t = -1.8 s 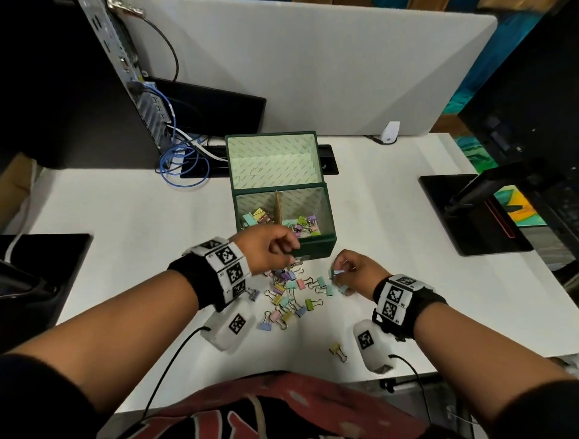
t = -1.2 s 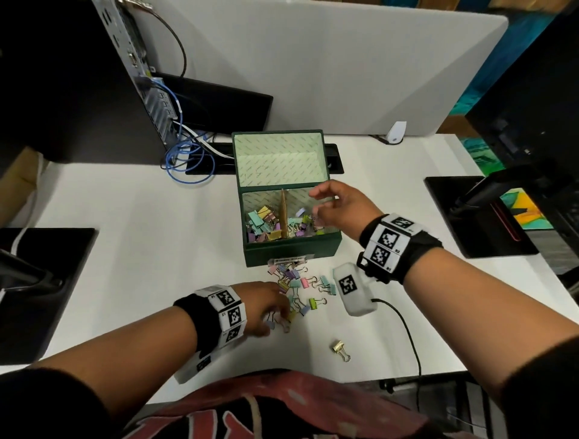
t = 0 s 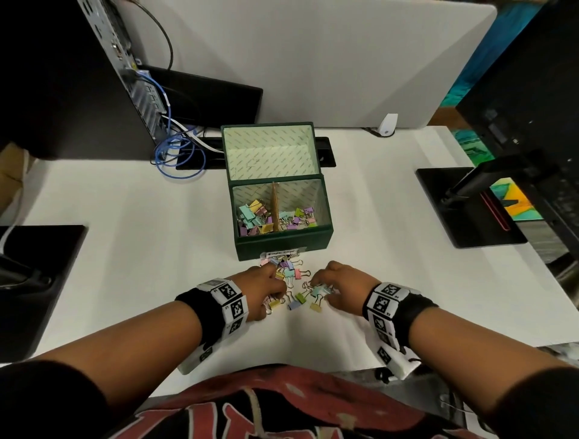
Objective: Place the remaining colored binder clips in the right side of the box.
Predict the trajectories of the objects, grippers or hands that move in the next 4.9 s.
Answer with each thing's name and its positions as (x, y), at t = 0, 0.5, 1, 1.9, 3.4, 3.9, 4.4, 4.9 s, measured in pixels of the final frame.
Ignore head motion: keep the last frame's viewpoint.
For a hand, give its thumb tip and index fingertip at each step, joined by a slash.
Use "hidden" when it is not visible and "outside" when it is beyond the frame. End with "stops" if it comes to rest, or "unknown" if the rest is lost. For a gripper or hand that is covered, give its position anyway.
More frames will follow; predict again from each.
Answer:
bunch of pastel binder clips: (274, 300) (268, 293) (269, 289) (288, 213) hidden hidden hidden hidden
left hand: (270, 309)/(283, 293) (271, 301)/(279, 279) (263, 301)/(267, 294) (291, 223)/(292, 212) (238, 299)/(254, 264) (247, 297)/(266, 258) (244, 308)/(261, 268) (249, 307)/(259, 283)
right hand: (326, 297)/(310, 279) (308, 309)/(304, 276) (313, 295)/(316, 286) (309, 215)/(302, 198) (291, 289)/(280, 260) (291, 299)/(278, 279) (311, 332)/(297, 265) (294, 300)/(290, 269)

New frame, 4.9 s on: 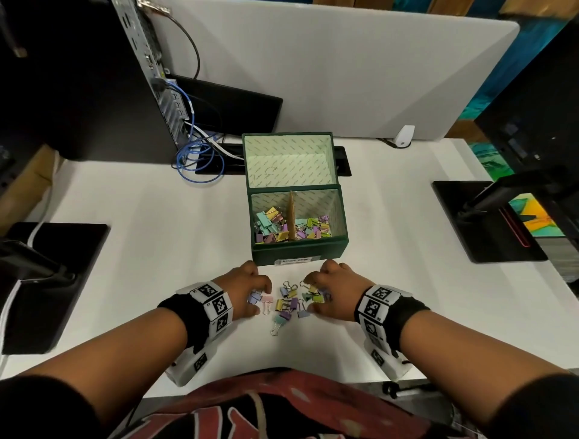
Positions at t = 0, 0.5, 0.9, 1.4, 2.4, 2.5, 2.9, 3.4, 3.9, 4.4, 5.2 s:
lime green binder clip: (318, 298) (314, 292) (334, 305) (330, 312) stops
pink binder clip: (268, 301) (266, 298) (260, 293) (273, 263) hidden hidden hidden hidden hidden hidden hidden
left hand: (263, 312)/(272, 288) (271, 308)/(275, 299) (265, 300)/(272, 297) (286, 274)/(287, 269) (280, 293)/(277, 285) (262, 313)/(263, 296) (258, 305)/(266, 294) (287, 328)/(302, 291) (280, 306)/(288, 299) (302, 275)/(306, 273) (273, 318)/(279, 276)
right hand: (308, 307)/(304, 276) (314, 302)/(306, 286) (330, 295)/(323, 285) (336, 267)/(330, 258) (399, 312)/(392, 287) (390, 312)/(385, 289) (338, 308)/(332, 276) (338, 311)/(326, 299) (344, 313)/(339, 299) (336, 311)/(327, 291) (346, 289)/(349, 284)

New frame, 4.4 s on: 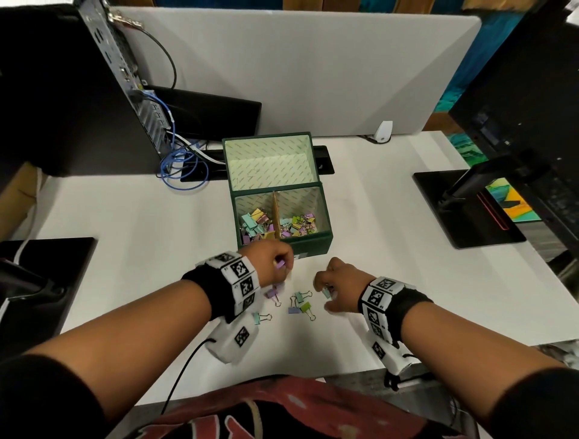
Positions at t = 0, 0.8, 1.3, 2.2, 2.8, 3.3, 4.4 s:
mint binder clip: (327, 292) (321, 298) (317, 301) (329, 285) (331, 239) hidden hidden
left hand: (288, 272)/(292, 269) (263, 316)/(268, 276) (258, 314)/(262, 292) (288, 248)/(292, 239) (265, 303)/(274, 287) (269, 321)/(283, 292) (261, 310)/(265, 306)
right hand: (326, 305)/(317, 286) (334, 282)/(335, 278) (308, 210)/(302, 203) (329, 298)/(321, 291) (325, 250)/(323, 240) (304, 277)/(296, 265) (312, 296)/(287, 278)

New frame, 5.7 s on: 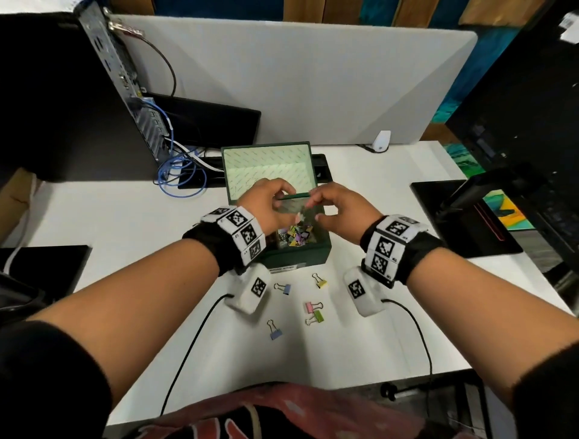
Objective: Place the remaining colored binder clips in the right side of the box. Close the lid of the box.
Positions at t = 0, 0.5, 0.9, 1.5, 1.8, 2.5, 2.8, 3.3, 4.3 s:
green box with hinged lid: (276, 213) (276, 213) (276, 213) (276, 213) (276, 213) (276, 213) (276, 213) (277, 218) (277, 231)
lime green binder clip: (317, 317) (317, 317) (312, 298) (318, 301) (325, 286) (314, 195) (313, 189) hidden hidden
pale blue binder clip: (274, 331) (274, 331) (280, 305) (286, 303) (286, 299) (290, 239) hidden hidden hidden
left hand: (298, 219)/(296, 195) (274, 342)/(298, 298) (281, 316)/(290, 304) (288, 307)/(292, 302) (286, 306)/(290, 302) (300, 258)/(298, 245) (270, 206)/(260, 176) (247, 238)/(230, 195) (220, 206)/(213, 208)
right hand: (315, 220)/(305, 210) (320, 329)/(298, 294) (321, 310)/(305, 299) (326, 308)/(319, 302) (331, 295)/(324, 289) (320, 209)/(315, 200) (319, 206)/(315, 199) (308, 196)/(304, 189) (333, 116)/(312, 138)

